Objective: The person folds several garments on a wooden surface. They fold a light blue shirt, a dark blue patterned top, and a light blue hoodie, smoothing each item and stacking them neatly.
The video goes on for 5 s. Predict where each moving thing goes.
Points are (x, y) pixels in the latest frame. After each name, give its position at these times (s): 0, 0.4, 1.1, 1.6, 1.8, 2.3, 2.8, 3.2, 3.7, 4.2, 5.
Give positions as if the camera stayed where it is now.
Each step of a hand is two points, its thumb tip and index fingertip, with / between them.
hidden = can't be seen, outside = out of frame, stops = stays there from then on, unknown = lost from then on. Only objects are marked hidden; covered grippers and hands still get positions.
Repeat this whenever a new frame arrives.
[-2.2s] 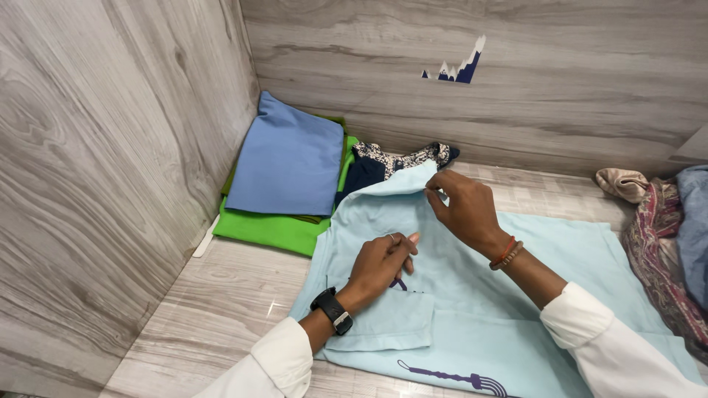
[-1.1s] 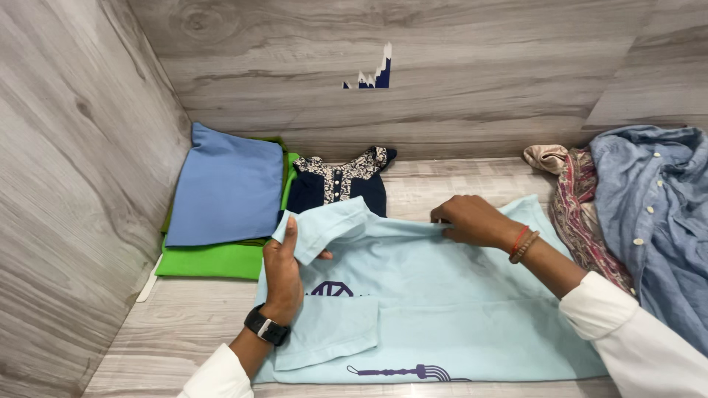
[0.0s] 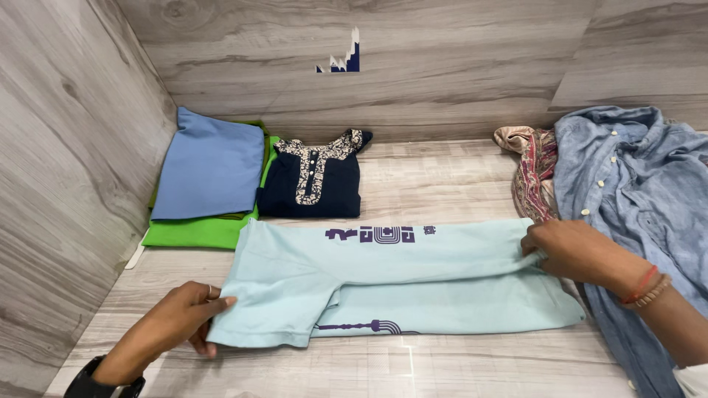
light blue printed T-shirt: (393, 279) (388, 269) (394, 271) (387, 267) (388, 267) (388, 264) (376, 265) (366, 264) (377, 265) stops
left hand: (236, 292)/(228, 314) (360, 249)/(356, 223) (364, 255)/(358, 222) (362, 255)/(356, 222) (362, 254)/(354, 220) (335, 240)/(343, 233) (287, 221)/(298, 229) (287, 221)/(298, 227) (280, 207)/(298, 229) (296, 249)/(302, 216) (281, 240)/(288, 209)
right hand: (546, 264)/(524, 248) (384, 252)/(376, 218) (457, 238)/(466, 200) (393, 251)/(398, 208) (356, 255)/(359, 213) (368, 251)/(365, 215) (376, 244)/(368, 216) (313, 326)/(294, 295) (334, 237)/(336, 240) (327, 246)/(334, 206) (331, 247)/(330, 209)

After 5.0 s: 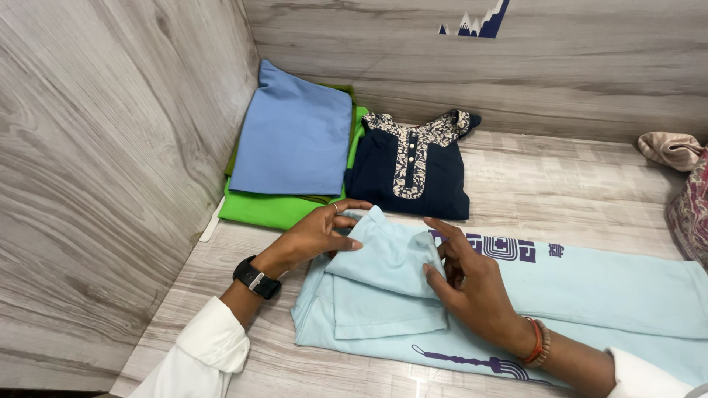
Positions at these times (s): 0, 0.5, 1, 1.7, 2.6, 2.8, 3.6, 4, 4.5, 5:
light blue printed T-shirt: (487, 307) (492, 306) (504, 309) (513, 309) (473, 296) (477, 299) (459, 299) (428, 292) (422, 298) (438, 308)
left hand: (358, 250)/(366, 209) (382, 236)/(377, 204) (422, 302)/(404, 239) (540, 295)/(520, 234) (554, 303)/(544, 256) (557, 303)/(545, 255) (583, 298)/(554, 267) (506, 273)/(503, 259) (457, 292)/(438, 256) (517, 367)/(519, 305)
right hand: (424, 272)/(426, 222) (404, 302)/(400, 245) (460, 305)/(467, 247) (565, 303)/(566, 249) (652, 271)/(640, 257) (651, 269)/(640, 251) (619, 314)/(574, 255) (658, 289)/(610, 236) (619, 288)/(582, 252) (543, 322)/(535, 259)

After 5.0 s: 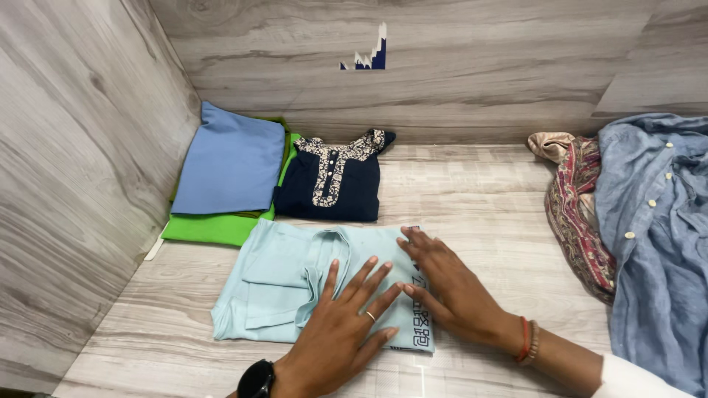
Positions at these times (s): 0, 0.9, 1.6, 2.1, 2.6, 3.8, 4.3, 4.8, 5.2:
light blue printed T-shirt: (326, 287) (348, 296) (415, 246) (409, 251) (409, 251) (347, 248) (358, 256) (362, 238) (353, 220)
left hand: (385, 325)/(387, 278) (415, 311)/(391, 261) (444, 290)/(441, 243) (411, 284)/(407, 241) (388, 274)/(385, 240) (325, 226)/(311, 193) (384, 279)/(368, 235) (368, 248)/(358, 210) (320, 214)/(358, 220)
right hand: (410, 290)/(407, 242) (421, 279)/(430, 231) (484, 219)/(493, 220) (483, 233)/(484, 221) (490, 217)/(485, 215) (382, 286)/(371, 239) (406, 244)/(417, 218) (403, 237)/(396, 232) (374, 271)/(351, 236)

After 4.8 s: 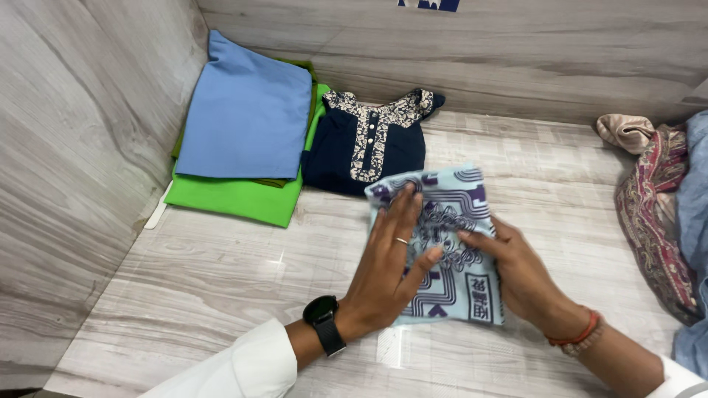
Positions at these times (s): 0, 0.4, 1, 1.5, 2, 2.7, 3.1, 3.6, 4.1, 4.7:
light blue printed T-shirt: (437, 245) (429, 220) (429, 261) (385, 309) (176, 249) (126, 274) (128, 272) (145, 270) (192, 306) (192, 306)
left hand: (434, 252)/(416, 196) (361, 193)/(404, 203) (397, 240)/(393, 215) (363, 271)/(362, 248) (138, 256)/(115, 239) (198, 271)/(148, 240) (212, 251)/(176, 212) (197, 265)/(169, 221) (485, 249)/(502, 189) (556, 210)/(539, 184)
right hand: (466, 233)/(453, 223) (443, 285)/(415, 236) (454, 239)/(473, 177) (415, 291)/(411, 246) (219, 192)/(205, 140) (191, 250)/(183, 193) (198, 251)/(192, 209) (232, 295)/(211, 235) (460, 260)/(466, 196) (642, 189)/(657, 189)

